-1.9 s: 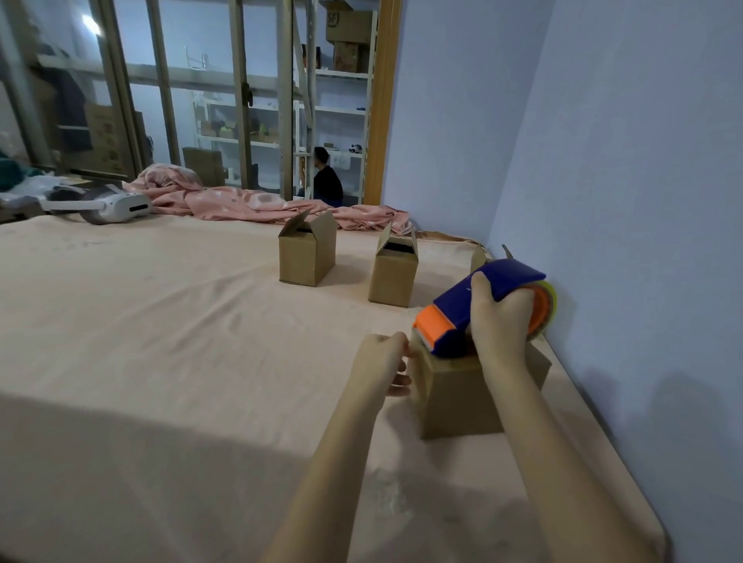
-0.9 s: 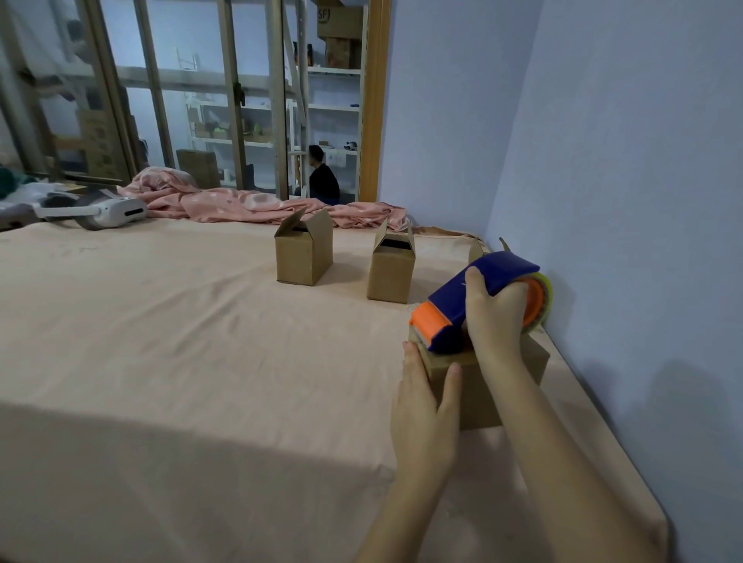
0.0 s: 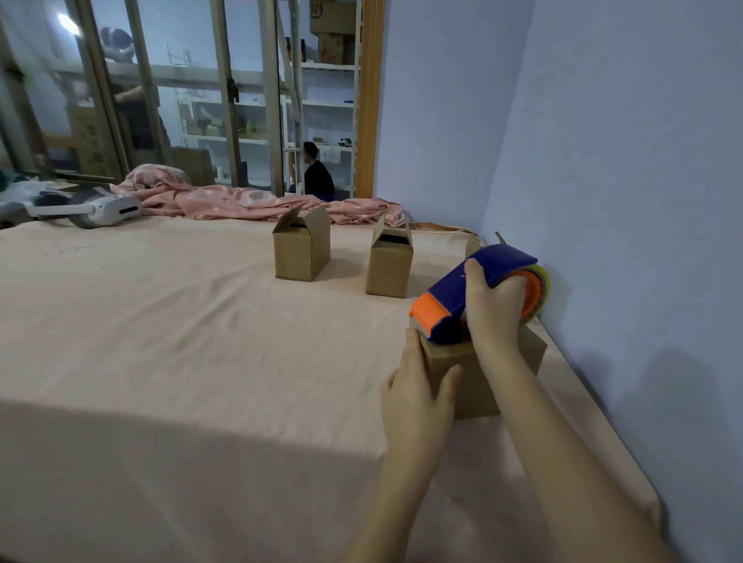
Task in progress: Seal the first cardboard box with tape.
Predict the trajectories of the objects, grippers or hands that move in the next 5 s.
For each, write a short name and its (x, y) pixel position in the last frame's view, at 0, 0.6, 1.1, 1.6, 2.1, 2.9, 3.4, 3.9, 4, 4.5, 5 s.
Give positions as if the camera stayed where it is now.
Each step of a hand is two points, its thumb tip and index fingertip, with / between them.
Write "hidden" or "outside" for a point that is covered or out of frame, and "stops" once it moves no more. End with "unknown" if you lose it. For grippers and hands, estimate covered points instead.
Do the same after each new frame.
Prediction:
closed brown cardboard box: (468, 369) (471, 367) (477, 371) (478, 370) (476, 371) (476, 367) (427, 365) (434, 363) stops
blue and orange tape dispenser with yellow roll: (482, 289) (482, 288) (489, 289) (491, 289) (488, 287) (536, 278) (477, 267) (483, 272) (484, 271) (509, 275) (526, 277)
left hand: (458, 362)/(416, 316) (454, 362)/(418, 352) (478, 356)/(431, 310) (473, 357)/(442, 325) (469, 356)/(447, 327) (463, 358)/(440, 333) (415, 352)/(388, 319) (456, 356)/(410, 309) (455, 361)/(408, 323) (451, 367)/(402, 334) (454, 364)/(410, 333)
right hand: (470, 261)/(493, 260) (471, 260)/(495, 258) (482, 258)/(496, 267) (486, 255)/(509, 259) (483, 251)/(504, 251) (521, 248)/(528, 259) (447, 245)/(466, 252) (436, 264)/(471, 251) (443, 263)/(475, 248) (491, 255)/(503, 257) (490, 267)/(519, 252)

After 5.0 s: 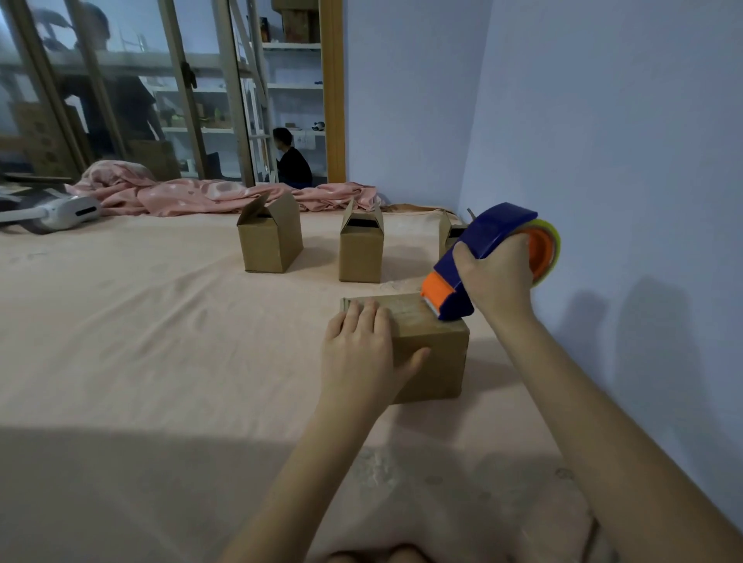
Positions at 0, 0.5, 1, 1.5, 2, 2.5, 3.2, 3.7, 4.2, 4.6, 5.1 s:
closed brown cardboard box: (406, 345) (403, 345) (354, 346) stops
blue and orange tape dispenser with yellow roll: (491, 253) (482, 247) (446, 263) (498, 266) (477, 303) (469, 274) (467, 284) (503, 280) (477, 327) (482, 339) (482, 339)
left hand: (422, 347)/(378, 319) (456, 328)/(410, 285) (404, 341)/(365, 289) (405, 341)/(367, 286) (406, 341)/(373, 285) (407, 340)/(389, 289) (405, 340)/(375, 288) (405, 340)/(377, 290) (405, 341)/(377, 291) (402, 337)/(382, 294) (379, 332)/(377, 295)
right hand: (454, 245)/(483, 228) (440, 242)/(474, 219) (424, 249)/(441, 246) (486, 243)/(501, 247) (455, 286)/(480, 285) (431, 261)/(463, 252) (421, 280)/(447, 271) (470, 274)/(490, 278) (483, 360)/(479, 334) (503, 378)/(500, 339) (370, 307)/(369, 284)

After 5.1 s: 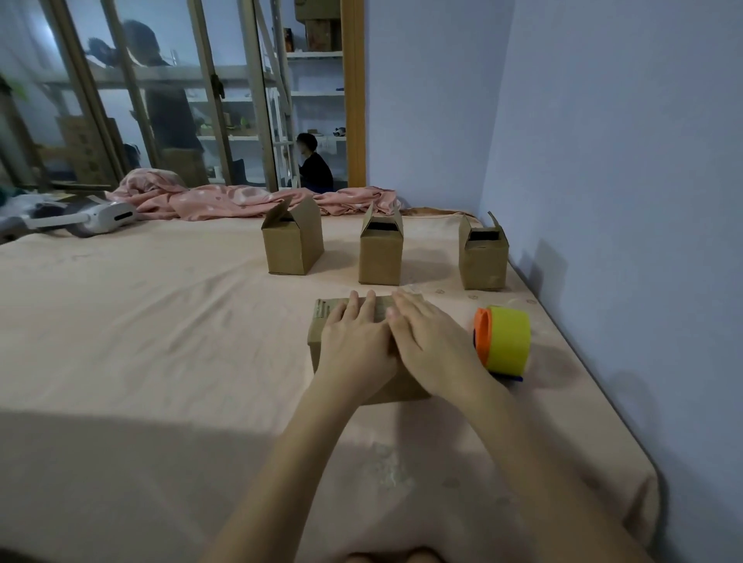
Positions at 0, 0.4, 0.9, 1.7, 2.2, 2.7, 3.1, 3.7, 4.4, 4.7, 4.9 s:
closed brown cardboard box: (374, 348) (374, 347) (377, 345) (370, 349) (371, 346) (412, 346) (423, 344) (435, 340) (430, 337) stops
blue and orange tape dispenser with yellow roll: (502, 342) (502, 342) (502, 342) (502, 342) (502, 342) (502, 342) (502, 342) (517, 328) (609, 338) (594, 312) (600, 305)
left hand: (398, 333)/(397, 297) (399, 349)/(394, 319) (406, 338)/(363, 299) (350, 335)/(330, 308) (313, 303)/(326, 296) (397, 353)/(374, 319) (426, 351)/(393, 323) (436, 361)/(402, 321) (602, 432)/(546, 328) (550, 413)/(534, 305) (538, 389)/(505, 294)
right hand: (389, 308)/(388, 286) (391, 308)/(399, 287) (398, 315)/(402, 306) (418, 309)/(417, 300) (418, 362)/(418, 357) (425, 364)/(439, 331) (509, 383)/(539, 355) (494, 356)/(515, 346) (656, 264)/(649, 277) (544, 337)/(551, 280) (556, 309)/(564, 274)

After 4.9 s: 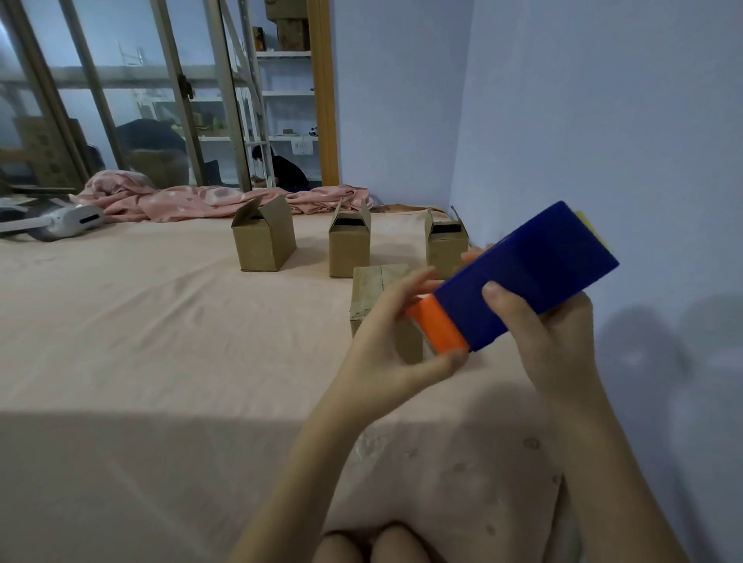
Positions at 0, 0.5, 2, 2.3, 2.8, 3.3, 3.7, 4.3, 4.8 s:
closed brown cardboard box: (385, 311) (385, 311) (385, 311) (385, 311) (385, 311) (375, 323) (382, 324) (383, 318) (390, 320)
blue and orange tape dispenser with yellow roll: (517, 277) (495, 294) (459, 251) (443, 250) (435, 251) (436, 252) (439, 254) (461, 257) (474, 260)
left hand: (467, 351)/(441, 272) (415, 303)/(434, 303) (330, 289)/(336, 311) (332, 291)/(337, 314) (343, 320)/(349, 334) (382, 347)/(346, 311) (386, 352)/(368, 313) (386, 347)/(374, 318) (386, 342)/(374, 316)
right hand: (478, 281)/(487, 252) (511, 278)/(500, 264) (417, 236)/(457, 217) (392, 241)/(429, 224) (385, 248)/(414, 231) (388, 248)/(419, 228) (387, 253)/(420, 236) (422, 250)/(459, 226) (447, 243)/(459, 238)

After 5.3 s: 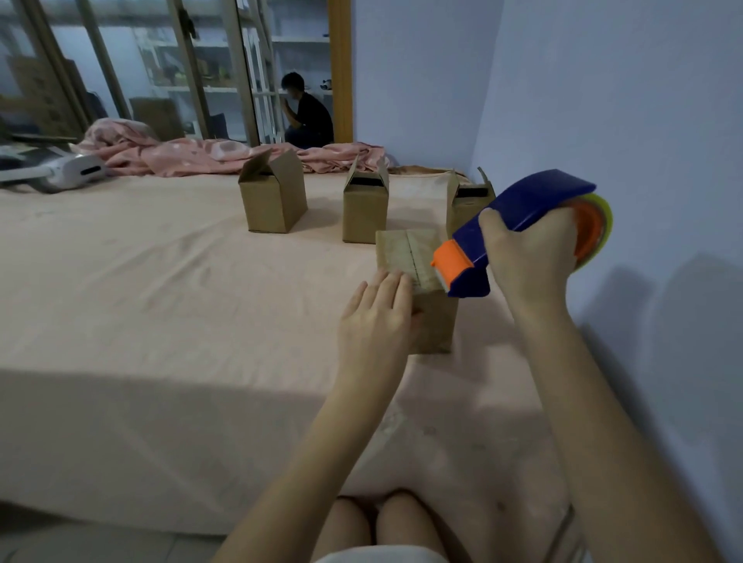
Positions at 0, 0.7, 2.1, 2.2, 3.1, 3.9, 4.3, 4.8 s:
closed brown cardboard box: (416, 291) (391, 287) (387, 285) (385, 286) (385, 284) (387, 285) (388, 293) (385, 294)
blue and orange tape dispenser with yellow roll: (522, 229) (480, 227) (498, 258) (488, 258) (523, 245) (493, 317) stops
left hand: (411, 319)/(398, 288) (387, 324)/(384, 289) (402, 306)/(383, 287) (403, 303)/(383, 285) (395, 295)/(385, 283) (395, 296)/(388, 283) (410, 310)/(396, 264) (340, 303)/(347, 297)
right hand: (485, 210)/(513, 200) (436, 213)/(475, 196) (459, 246)/(485, 241) (446, 246)/(473, 244) (490, 224)/(508, 243) (493, 355)/(498, 309) (499, 291)/(498, 280) (434, 294)/(425, 283)

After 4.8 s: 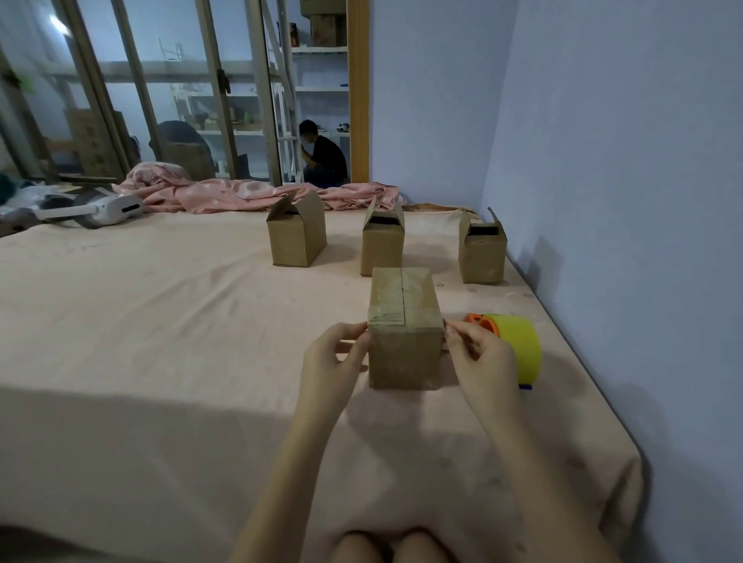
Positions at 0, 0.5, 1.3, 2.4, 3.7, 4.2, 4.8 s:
closed brown cardboard box: (404, 326) (406, 327) (407, 326) (406, 325) (410, 328) (395, 333) (394, 295)
left hand: (363, 334)/(369, 328) (369, 331)/(370, 330) (396, 314)/(380, 301) (401, 326)/(378, 317) (385, 342)/(370, 304) (388, 366)/(364, 334) (349, 279)/(335, 280)
right hand: (450, 327)/(441, 317) (444, 338)/(444, 320) (429, 314)/(430, 297) (434, 322)/(439, 301) (438, 353)/(445, 307) (421, 356)/(426, 311) (450, 310)/(453, 269)

